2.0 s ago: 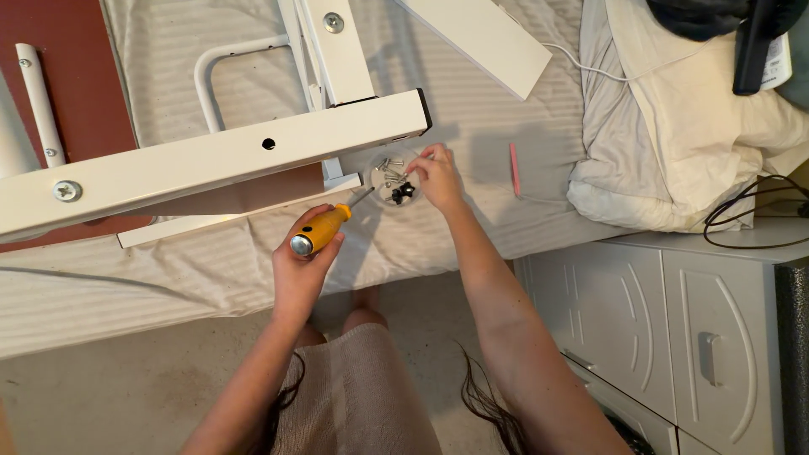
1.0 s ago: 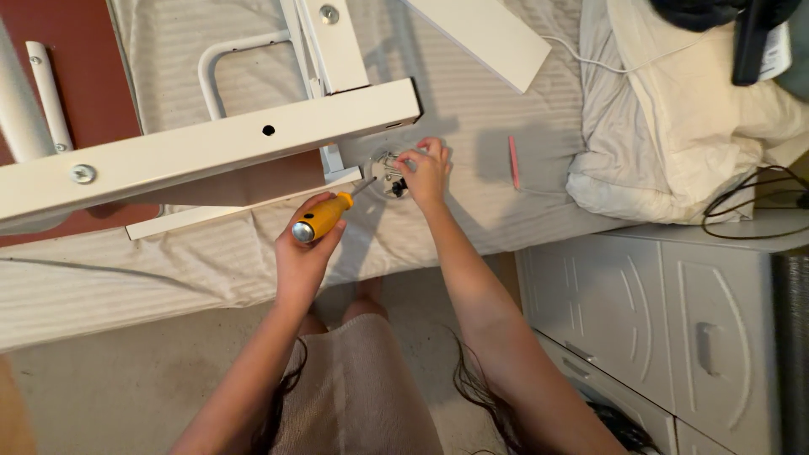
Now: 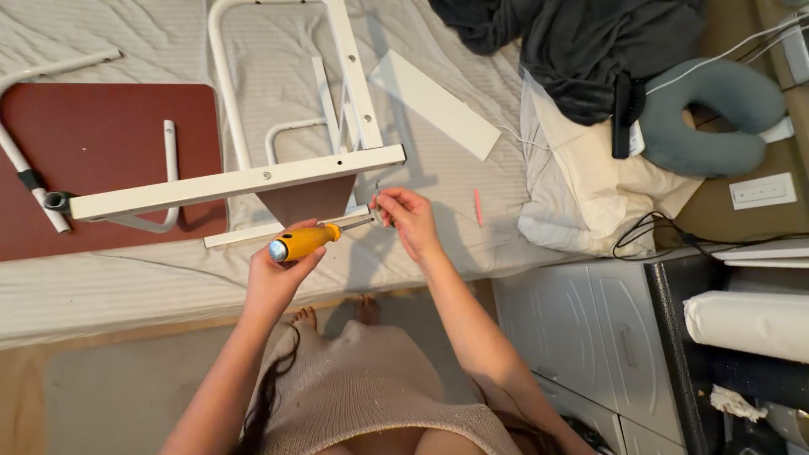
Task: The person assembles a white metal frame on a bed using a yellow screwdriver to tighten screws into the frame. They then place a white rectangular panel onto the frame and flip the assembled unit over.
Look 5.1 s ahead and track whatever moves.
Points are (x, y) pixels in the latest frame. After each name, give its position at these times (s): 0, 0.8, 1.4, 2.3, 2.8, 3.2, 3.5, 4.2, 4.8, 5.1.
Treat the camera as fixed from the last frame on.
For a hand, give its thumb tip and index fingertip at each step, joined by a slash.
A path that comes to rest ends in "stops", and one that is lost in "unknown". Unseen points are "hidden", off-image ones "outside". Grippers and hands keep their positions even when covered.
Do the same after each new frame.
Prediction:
yellow screwdriver: (316, 236) (306, 219) (313, 217) (313, 214) (314, 208) (316, 210) (317, 206) (322, 125) (376, 95) (373, 96)
silver screw: (378, 191) (353, 161) (354, 164) (350, 166) (354, 171) (351, 172) (349, 172) (336, 179) (346, 173) (346, 177)
left hand: (323, 248)/(316, 220) (315, 233)/(307, 204) (321, 228)/(313, 203) (323, 224)/(314, 199) (323, 221)/(314, 195) (324, 219)/(315, 195) (326, 218)/(316, 193) (336, 130)/(333, 122) (349, 183)/(342, 173) (348, 180)/(343, 175)
right hand: (383, 198)/(379, 193) (355, 159)/(352, 146) (352, 166)/(355, 156) (352, 165)/(354, 158) (357, 173)/(357, 164) (351, 181)/(350, 159) (349, 175)/(357, 165) (330, 152)/(322, 99) (371, 103)/(372, 46) (368, 99)/(367, 49)

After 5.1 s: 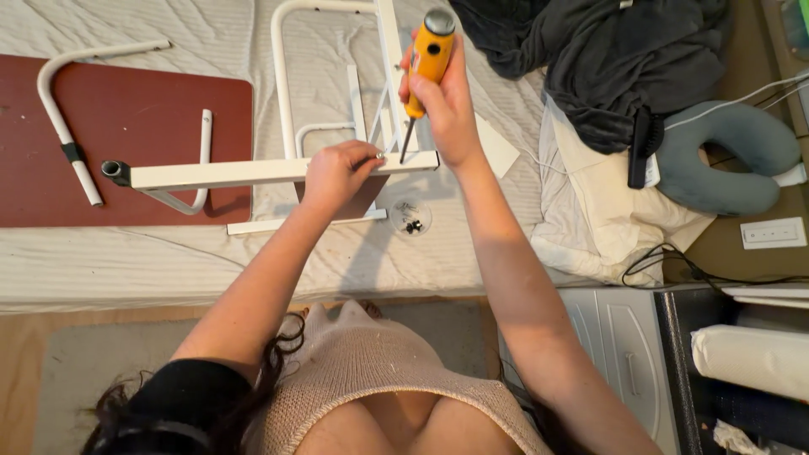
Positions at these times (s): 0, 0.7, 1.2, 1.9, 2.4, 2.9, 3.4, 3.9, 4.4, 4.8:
yellow screwdriver: (423, 78) (429, 77) (417, 86) (418, 90) (416, 92) (393, 89) (393, 81) (401, 90) (386, 94) (390, 97)
left hand: (382, 161)/(377, 156) (363, 168)/(364, 159) (371, 170)/(368, 164) stops
right hand: (419, 80)/(423, 35) (455, 48)/(439, 25) (431, 63)/(420, 38) (437, 64)/(427, 39) (435, 71)/(424, 46) (413, 72)/(408, 25) (394, 42)/outside (389, 49)/(410, 13) (385, 80)/(384, 43) (403, 79)/(382, 43)

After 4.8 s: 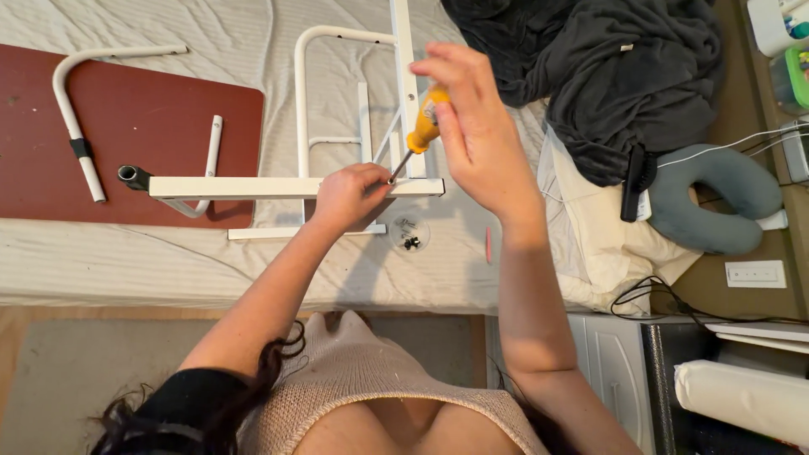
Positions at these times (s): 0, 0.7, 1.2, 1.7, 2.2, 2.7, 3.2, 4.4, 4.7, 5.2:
left hand: (389, 187)/(387, 184) (387, 190)/(387, 185) (389, 204)/(393, 180) (392, 194)/(393, 181) (389, 193)/(392, 183) (390, 192)/(392, 183) (394, 199)/(393, 181) stops
right hand: (439, 111)/(424, 78) (435, 103)/(431, 72) (419, 118)/(420, 83) (430, 114)/(438, 88) (431, 109)/(451, 89) (434, 119)/(435, 85) (444, 96)/(445, 89) (418, 111)/(443, 85) (426, 111)/(428, 78) (420, 98)/(448, 80)

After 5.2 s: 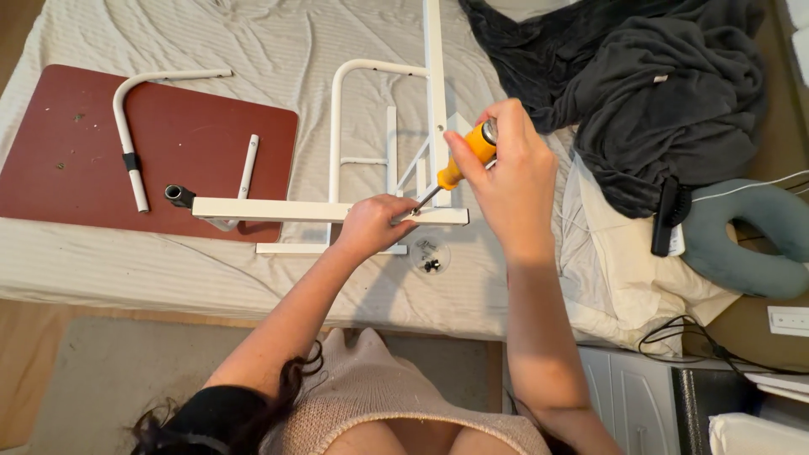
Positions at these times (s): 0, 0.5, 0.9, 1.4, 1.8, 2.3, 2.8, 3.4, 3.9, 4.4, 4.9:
left hand: (414, 225)/(416, 205) (415, 224)/(416, 205) (415, 223)/(416, 205) (416, 223)/(418, 205) (414, 223)/(418, 204) (413, 224)/(421, 185) (416, 223)/(413, 177) (415, 225)/(411, 185) (417, 226)/(411, 188) (416, 224)/(409, 186) (416, 224)/(410, 178)
right hand: (455, 133)/(483, 118) (467, 155)/(476, 118) (458, 148)/(476, 122) (441, 147)/(470, 121) (464, 141)/(486, 121) (466, 162)/(477, 133) (456, 160)/(463, 130) (461, 152)/(481, 126) (453, 154)/(482, 130) (475, 137)/(497, 123) (463, 165)/(478, 134)

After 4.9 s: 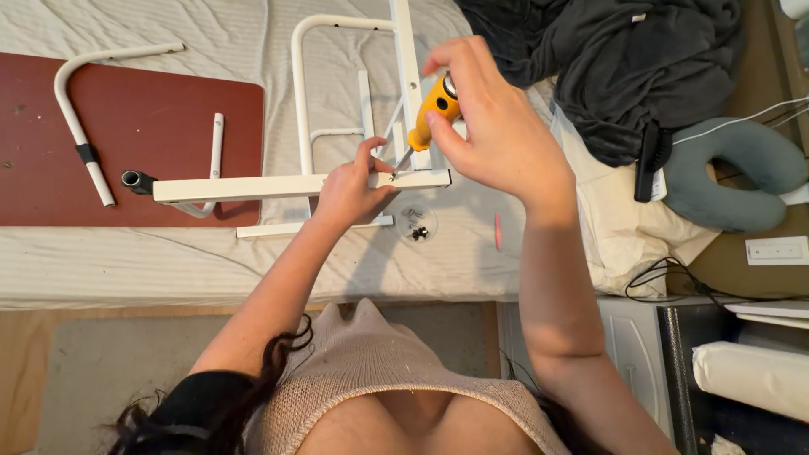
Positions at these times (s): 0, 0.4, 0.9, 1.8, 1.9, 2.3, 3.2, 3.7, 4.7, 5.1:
yellow screwdriver: (427, 124) (445, 114) (430, 140) (443, 151) (449, 155) (443, 156) (429, 125) (424, 133) (437, 139) (443, 137)
left hand: (392, 193)/(381, 145) (392, 194)/(389, 154) (393, 194)/(393, 171) (394, 193)/(394, 172) (395, 193)/(393, 173) (394, 191)/(390, 176) (395, 190)/(393, 174) (395, 191)/(393, 173) (395, 194)/(392, 171) (394, 195)/(396, 167)
right hand: (427, 120)/(441, 84) (445, 85)/(470, 67) (434, 100)/(447, 100) (452, 119)/(467, 118) (462, 123)/(476, 122) (451, 130)/(466, 125) (434, 106)/(435, 86) (427, 116)/(427, 92) (431, 118)/(453, 101) (446, 111)/(451, 94)

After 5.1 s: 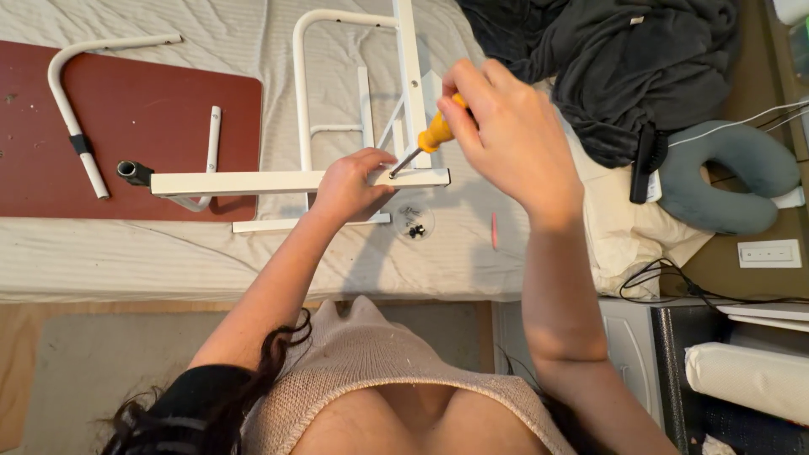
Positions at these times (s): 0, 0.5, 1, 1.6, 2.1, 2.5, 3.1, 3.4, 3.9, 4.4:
yellow screwdriver: (440, 129) (424, 128) (416, 128) (433, 117) (422, 108) (414, 112) (414, 117) (412, 95) (416, 96) (429, 109)
silver screw: (392, 176) (390, 175) (389, 173) (390, 161) (386, 157) (377, 160) (375, 164) (374, 164) (382, 157) (388, 160)
left hand: (391, 190)/(393, 161) (387, 194)/(380, 123) (389, 194)/(384, 128) (390, 193)/(383, 130) stops
right hand: (443, 102)/(449, 86) (436, 127)/(428, 95) (415, 103)/(420, 83) (434, 86)/(457, 73) (450, 91)/(435, 69) (434, 88)/(418, 65) (411, 78)/(418, 74) (433, 65)/(415, 39) (436, 63)/(424, 40) (428, 67)/(435, 52)

